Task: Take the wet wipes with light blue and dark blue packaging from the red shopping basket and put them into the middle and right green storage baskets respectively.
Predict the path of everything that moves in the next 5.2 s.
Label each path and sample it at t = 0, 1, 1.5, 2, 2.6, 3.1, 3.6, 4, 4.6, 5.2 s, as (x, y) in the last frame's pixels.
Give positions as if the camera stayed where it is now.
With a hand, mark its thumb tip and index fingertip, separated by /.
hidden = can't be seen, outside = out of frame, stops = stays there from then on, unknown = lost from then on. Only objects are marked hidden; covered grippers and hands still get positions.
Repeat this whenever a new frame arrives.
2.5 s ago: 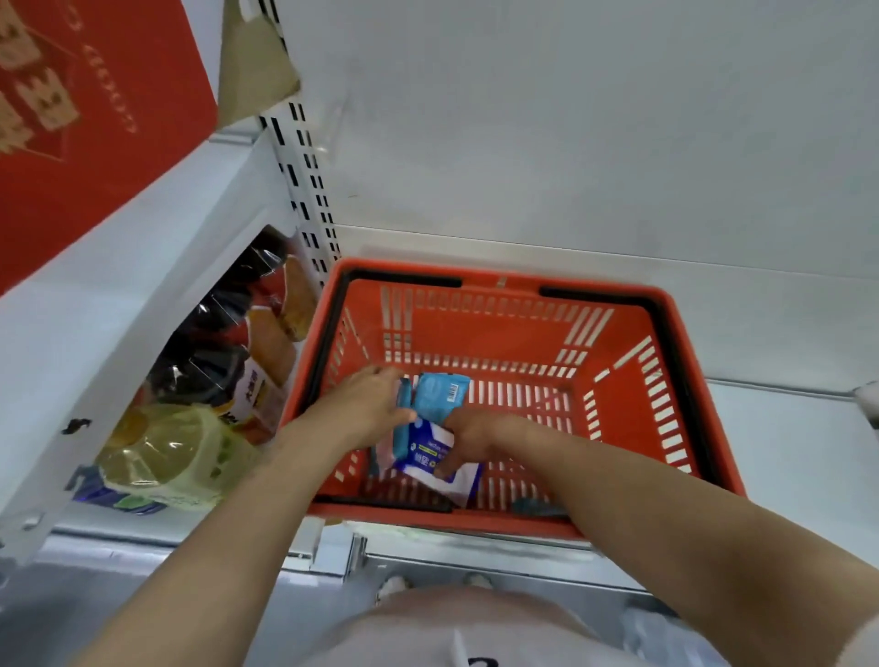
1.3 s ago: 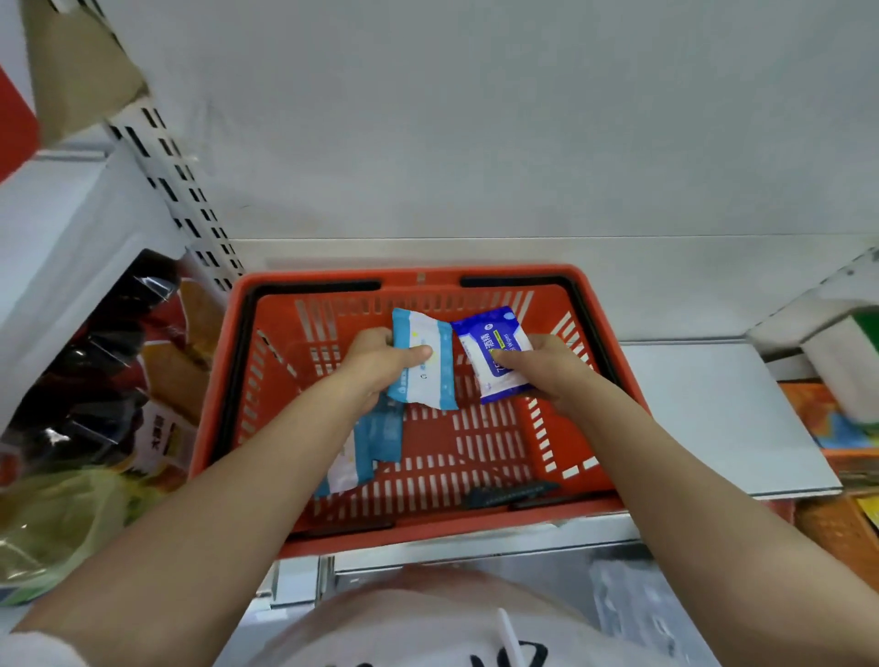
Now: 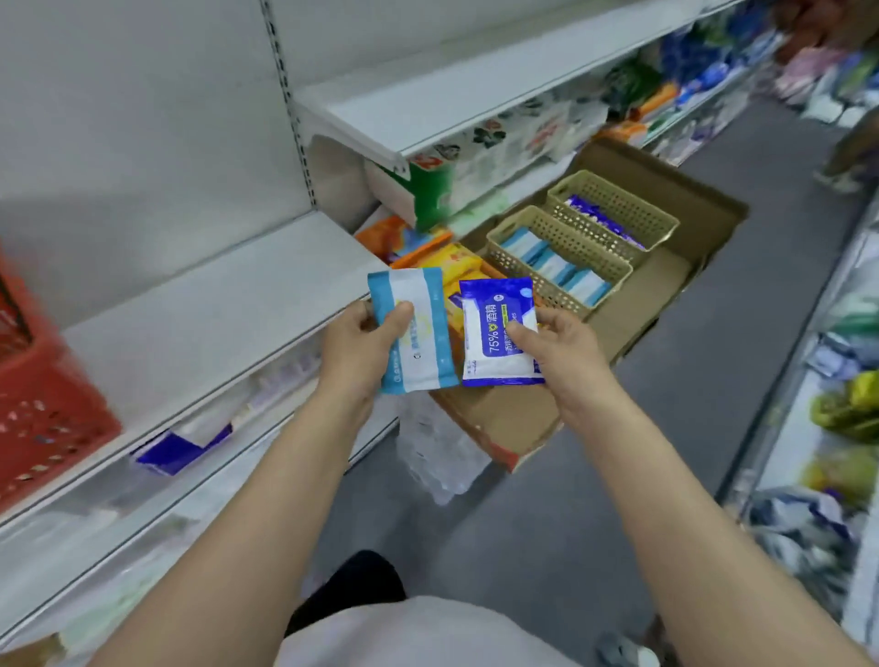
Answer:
dark blue alcohol wipes pack: (500, 331) (618, 222) (638, 187) (622, 197) (608, 209) stops
light blue wet wipes pack: (413, 330) (549, 244) (577, 224) (577, 224) (574, 224) (581, 231) (562, 236) (567, 244) (541, 275) (540, 274)
left hand: (409, 307)/(405, 315) (547, 235)/(529, 235) (581, 215)/(562, 219) (580, 214)/(564, 218) (576, 214)/(562, 217) (583, 221)/(566, 225) (575, 232)/(563, 238) (561, 247)/(545, 249) (558, 284)/(534, 275) (557, 283)/(533, 277)
right hand: (504, 330)/(518, 321) (619, 226)/(628, 202) (625, 181)/(629, 174) (617, 195)/(618, 188) (622, 238)/(610, 234) (602, 208)/(596, 207) (579, 232)/(566, 226) (573, 230)/(561, 226) (545, 257)/(531, 251) (546, 257)/(536, 248)

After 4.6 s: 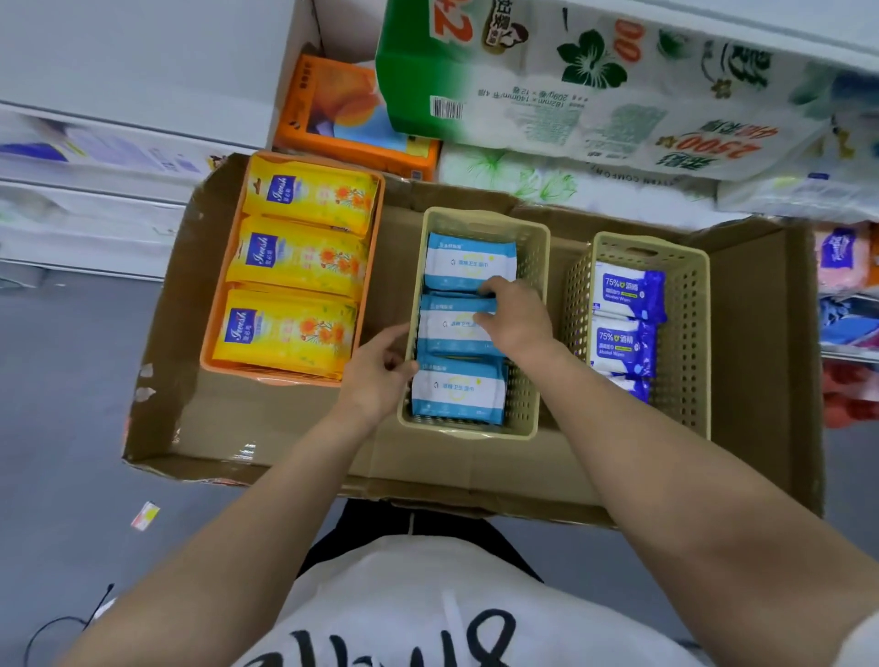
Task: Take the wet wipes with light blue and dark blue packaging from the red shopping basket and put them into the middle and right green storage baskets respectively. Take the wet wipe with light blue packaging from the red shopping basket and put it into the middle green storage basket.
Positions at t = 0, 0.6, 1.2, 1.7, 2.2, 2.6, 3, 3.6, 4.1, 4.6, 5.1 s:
left hand: (413, 361)/(408, 319) (413, 358)/(406, 319) outside outside outside outside outside outside outside outside outside
right hand: (480, 312)/(482, 289) (477, 314)/(491, 291) (326, 307)/(330, 252) outside outside outside outside outside outside outside outside

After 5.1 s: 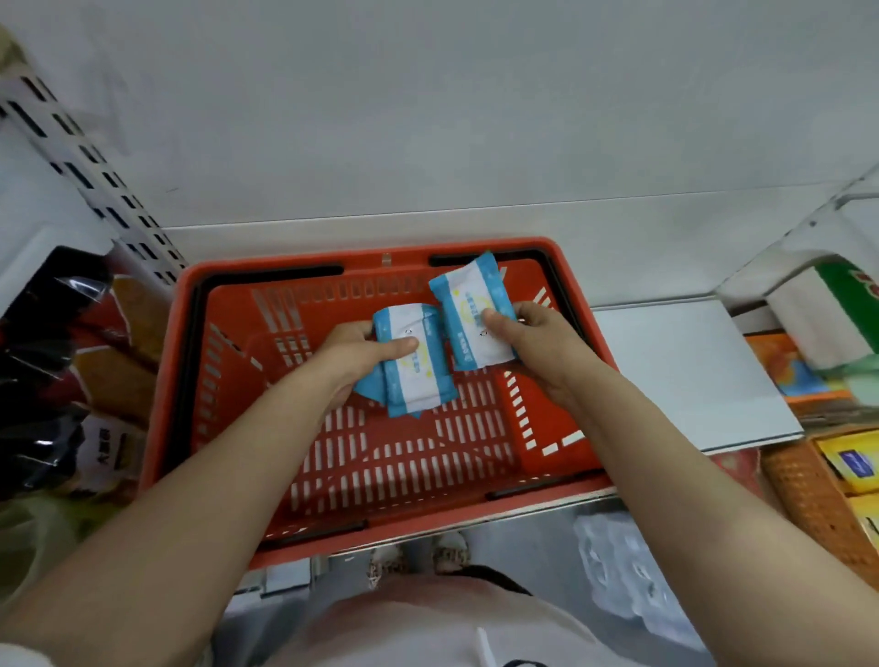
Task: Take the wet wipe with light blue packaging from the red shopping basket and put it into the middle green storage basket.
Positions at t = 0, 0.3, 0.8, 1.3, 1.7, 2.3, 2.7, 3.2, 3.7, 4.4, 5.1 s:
light blue wet wipes pack: (475, 312) (556, 324) outside outside outside outside outside outside outside stops
light blue wet wipes pack: (415, 358) (480, 351) outside outside outside outside outside outside outside outside outside
light blue wet wipes pack: (372, 385) (429, 375) outside outside outside outside outside outside outside outside outside
left hand: (416, 346)/(407, 335) (471, 317)/(463, 321) outside outside outside outside outside outside outside outside outside
right hand: (482, 315)/(485, 319) (566, 330)/(589, 306) outside outside outside outside outside outside outside outside outside

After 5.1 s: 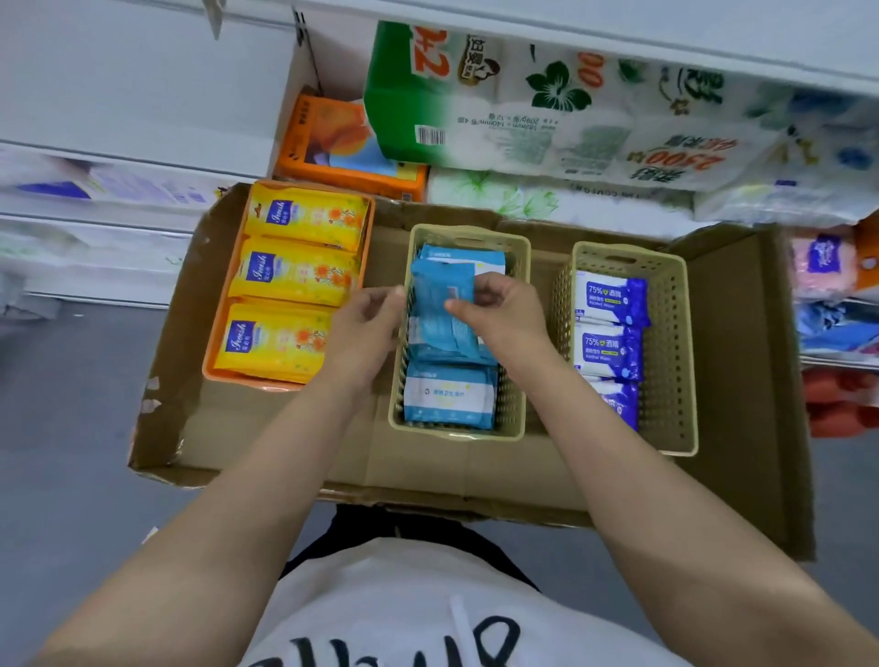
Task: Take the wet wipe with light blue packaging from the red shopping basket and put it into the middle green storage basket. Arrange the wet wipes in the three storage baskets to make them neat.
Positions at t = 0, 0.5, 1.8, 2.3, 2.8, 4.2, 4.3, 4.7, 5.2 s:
light blue wet wipes pack: (442, 305) (438, 341) (459, 373) (443, 395) (440, 398) (451, 393) stops
left hand: (405, 286)/(404, 291) (411, 312)/(409, 309) (403, 380)/(387, 354) (403, 390)/(391, 360) (399, 384)/(384, 360) (270, 335)/(259, 281) (275, 346)/(269, 297) (269, 286)/(266, 252) (274, 258)/(267, 223)
right hand: (445, 303)/(454, 292) (446, 326)/(450, 314) (474, 356)/(476, 342) (462, 377)/(458, 355) (463, 373)/(452, 359) (302, 299)/(307, 259) (301, 303)/(303, 269) (304, 289)/(315, 255) (321, 244)/(331, 221)

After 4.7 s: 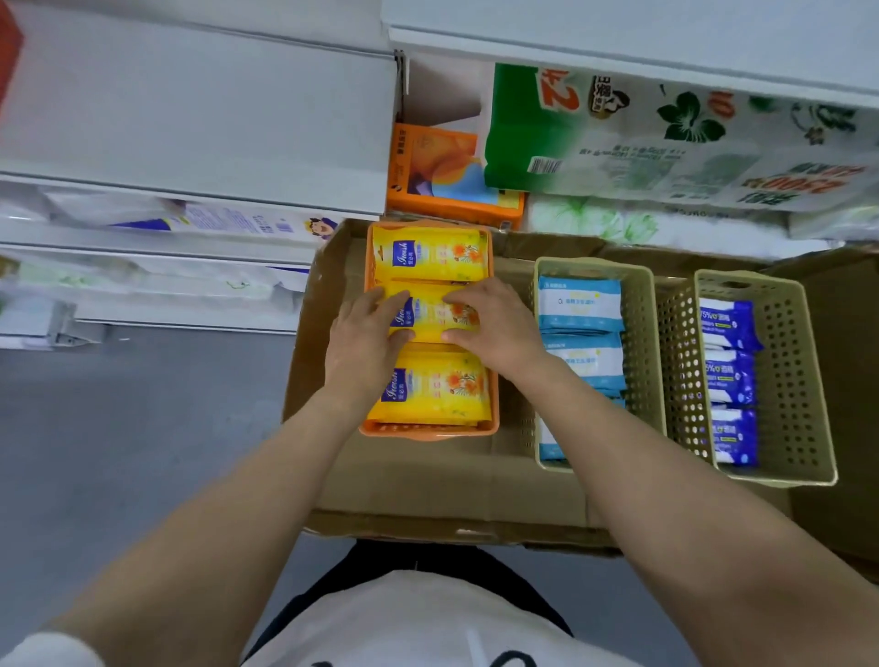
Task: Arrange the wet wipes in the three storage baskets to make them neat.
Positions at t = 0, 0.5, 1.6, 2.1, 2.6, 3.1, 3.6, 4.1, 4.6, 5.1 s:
left hand: (407, 329)/(400, 293) (415, 301)/(399, 263) (368, 314)/(355, 298) (574, 362)/(567, 321) (574, 350)/(565, 313) (572, 380)/(564, 339) (567, 447)/(565, 401) (568, 433)/(562, 387) (577, 412)/(570, 373) (722, 381)/(715, 337)
right hand: (442, 331)/(447, 294) (458, 284)/(461, 259) (496, 312)/(502, 306) (592, 366)/(592, 340) (597, 344)/(591, 314) (592, 376)/(585, 339) (601, 434)/(595, 398) (603, 412)/(601, 379) (606, 393)/(597, 363) (758, 354)/(760, 332)

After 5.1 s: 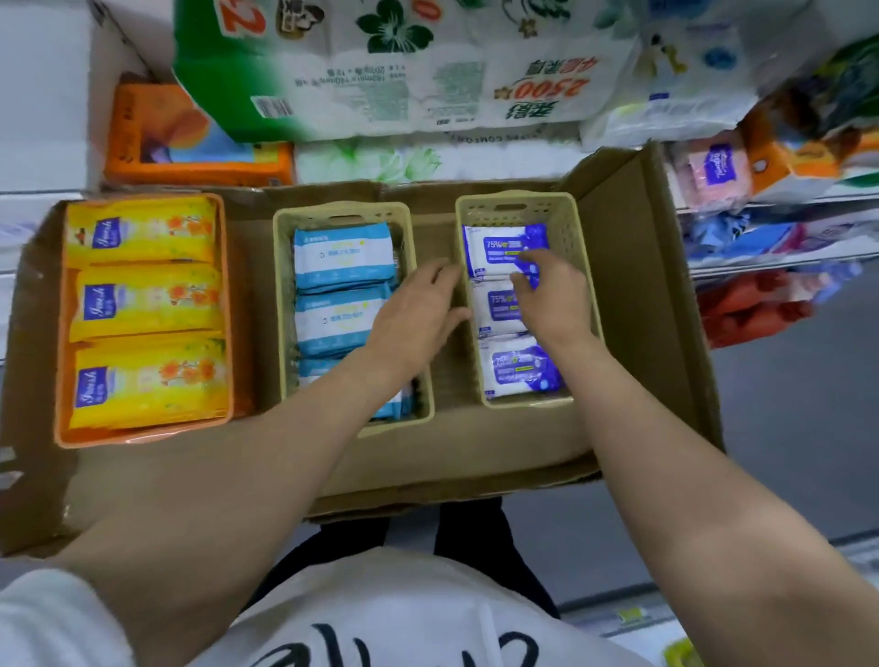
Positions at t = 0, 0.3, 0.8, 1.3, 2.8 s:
left hand: (466, 309)/(459, 264) (484, 321)/(482, 297) (473, 319)/(472, 291) (474, 341)/(471, 294) (489, 368)/(486, 328)
right hand: (517, 275)/(523, 252) (522, 322)/(510, 290) (509, 293)/(498, 264) (509, 325)/(488, 284) (522, 335)/(509, 309)

